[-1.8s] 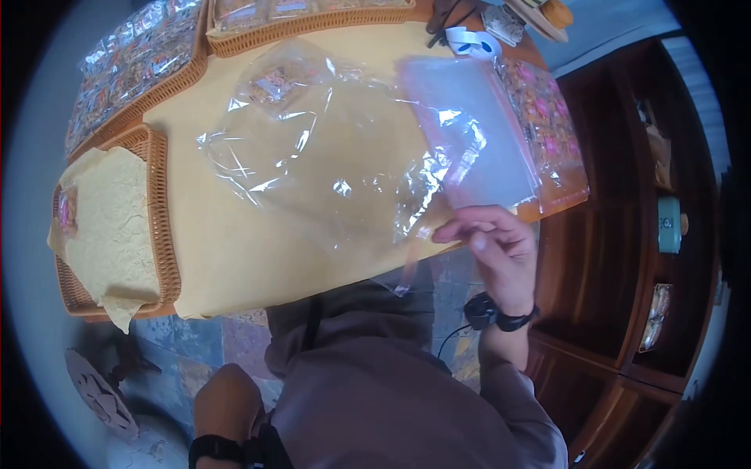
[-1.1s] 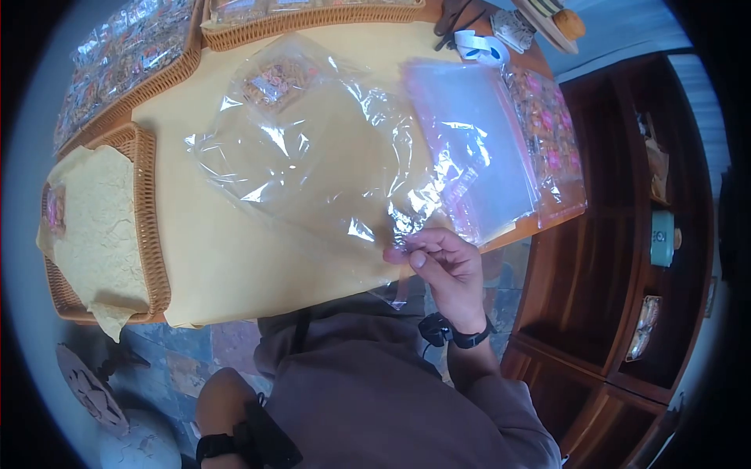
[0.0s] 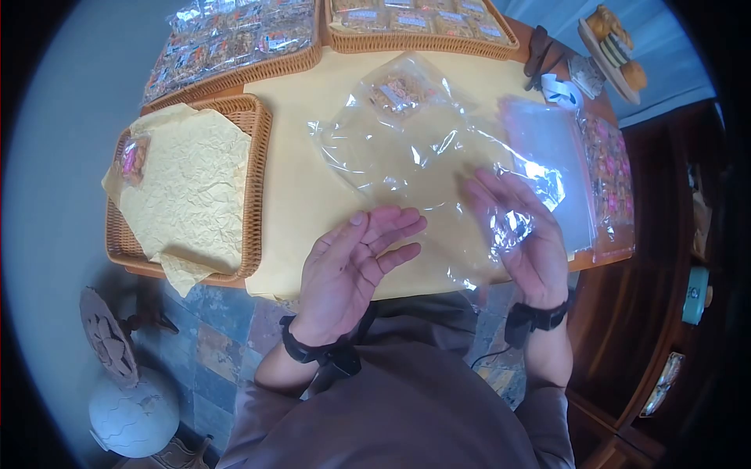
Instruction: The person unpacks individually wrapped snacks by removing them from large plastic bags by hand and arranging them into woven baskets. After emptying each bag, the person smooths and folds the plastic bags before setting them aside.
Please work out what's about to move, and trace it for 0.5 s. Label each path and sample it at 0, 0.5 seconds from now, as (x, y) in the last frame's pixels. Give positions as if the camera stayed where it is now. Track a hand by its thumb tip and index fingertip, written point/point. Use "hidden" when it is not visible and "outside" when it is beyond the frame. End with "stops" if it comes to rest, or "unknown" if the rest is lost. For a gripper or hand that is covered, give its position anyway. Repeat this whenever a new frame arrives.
left hand: (355, 213)/(398, 207) (367, 208)/(409, 195)
right hand: (514, 200)/(500, 171) (421, 147)/(423, 98)

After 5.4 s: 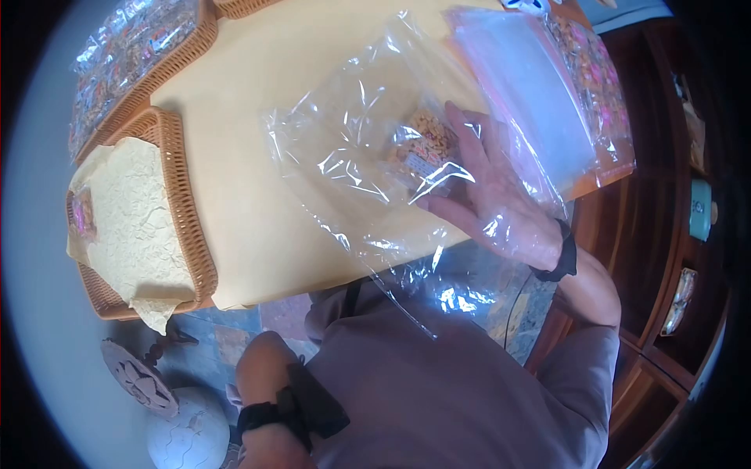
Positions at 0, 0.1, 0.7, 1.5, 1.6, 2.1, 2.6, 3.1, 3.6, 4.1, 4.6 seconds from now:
large clear plastic bag: (405, 170) (405, 169) (415, 161) (403, 162) (401, 160) (402, 156) (406, 163) (367, 151) (359, 135) (341, 121) (341, 121)
small wrapped golden snack: (422, 147) (421, 145) (425, 156) (409, 154) (407, 153) (411, 155) (406, 152) (510, 250) outside outside outside
right hand: (433, 201)/(451, 104) (433, 197)/(450, 101) (441, 208)/(460, 108) (425, 201)/(439, 105) (425, 201)/(441, 105) (430, 198)/(443, 107) (418, 204)/(432, 108) (513, 291)/(527, 223) unknown

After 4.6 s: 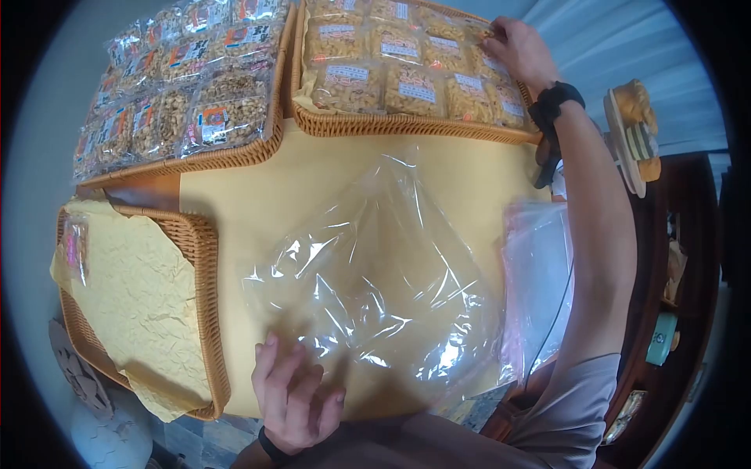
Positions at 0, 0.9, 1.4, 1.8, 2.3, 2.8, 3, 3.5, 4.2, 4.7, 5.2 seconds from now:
left hand: (334, 390)/(313, 369) (331, 380)/(312, 357) (328, 373)/(313, 355) (331, 367)/(316, 351) (330, 370)/(318, 355) (334, 376)/(318, 360) (333, 376)/(318, 365) (345, 388)/(338, 383) (224, 249)/(223, 258) (432, 222)/(403, 175) (422, 230)/(377, 175)
right hand: (484, 43)/(494, 28) (491, 29)/(486, 20) (479, 10)/(470, 2) (484, 11)/(476, 16) (463, 29)/(466, 19) (458, 29)/(476, 12) (511, 14)/(513, 7) (443, 383)/(450, 299) (386, 421)/(412, 376) (387, 432)/(411, 385) (427, 398)/(475, 354)

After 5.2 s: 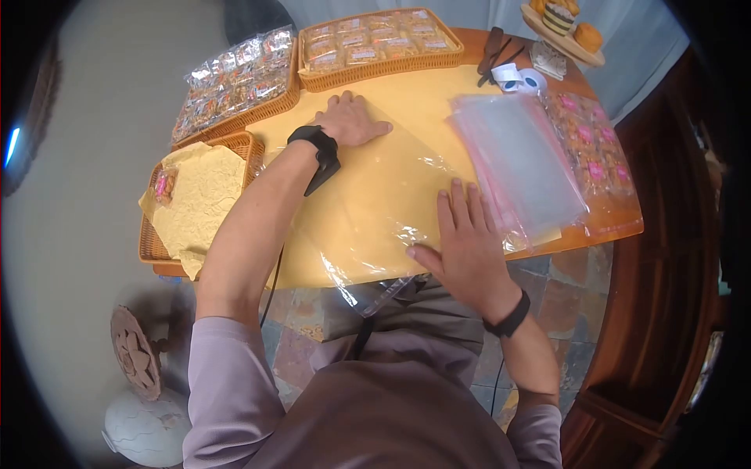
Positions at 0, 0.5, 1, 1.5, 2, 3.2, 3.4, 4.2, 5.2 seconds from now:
large clear plastic bag: (375, 193) (363, 201) (375, 201) (376, 203) (378, 208) (321, 204) (321, 204) (334, 173) (388, 91)
left hand: (385, 122)/(356, 106) (306, 179)/(302, 165) (283, 172)/(292, 145) (274, 181)/(275, 177) (287, 173)/(288, 162) (298, 310)/(295, 286) (324, 312)/(321, 290) (273, 288)/(256, 278) (421, 362)/(425, 349)
right hand: (415, 249)/(447, 194) (405, 306)/(423, 245) (427, 306)/(438, 253) (434, 305)/(443, 253) (438, 309)/(446, 260) (342, 166)/(331, 128) (341, 160)/(335, 133) (425, 141)/(412, 121) (425, 65)/(416, 49)

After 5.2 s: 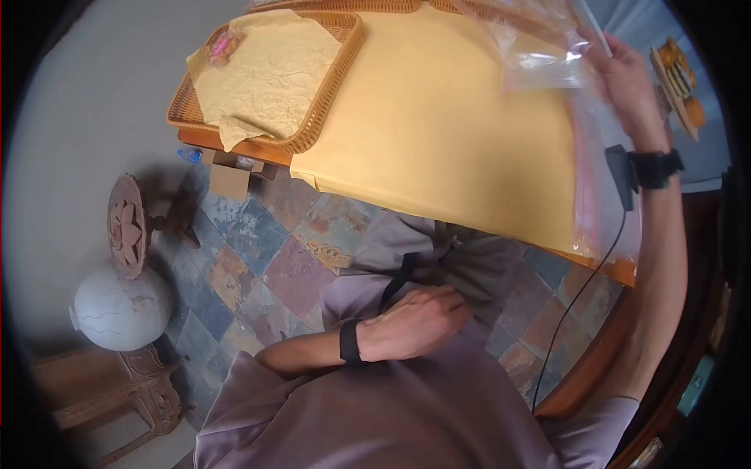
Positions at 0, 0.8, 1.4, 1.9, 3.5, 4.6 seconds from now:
large clear plastic bag: (534, 45) (496, 56) (624, 74) (607, 124) (612, 182) (692, 206)
left hand: (451, 329)/(460, 316) (482, 363)/(486, 354) (487, 355)/(488, 344) (465, 322)/(464, 308) (320, 292)/(325, 294) (408, 230)/(411, 235)
right hand: (579, 43)/(571, 24) (527, 75)/(521, 67) (666, 126)/(665, 109) (639, 78)/(634, 50) (672, 190)/(667, 165) (708, 225)/(703, 212)

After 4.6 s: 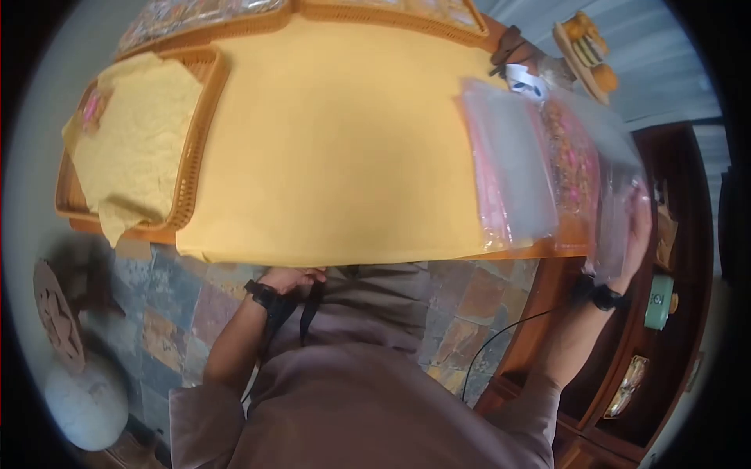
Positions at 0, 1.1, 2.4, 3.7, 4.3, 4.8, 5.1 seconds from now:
large clear plastic bag: (610, 176) (514, 156) (516, 174) (516, 174) (516, 174) (516, 174) hidden
bag of pink-labelled snacks: (569, 164) (569, 164) (564, 170) (580, 210) (621, 216) (591, 114) (400, 71)
left hand: (313, 260)/(317, 264) (321, 260)/(325, 254) (305, 241)/(315, 247) (316, 237)/(317, 241) (310, 236)/(315, 241) (310, 236)/(321, 238) (306, 241)/(315, 239)
right hand: (634, 195)/(626, 182) (514, 212)/(530, 169) (583, 226)/(583, 230) (599, 248)/(588, 248) (666, 219)/(665, 218) (693, 165)/(692, 119) (543, 59)/(524, 44)

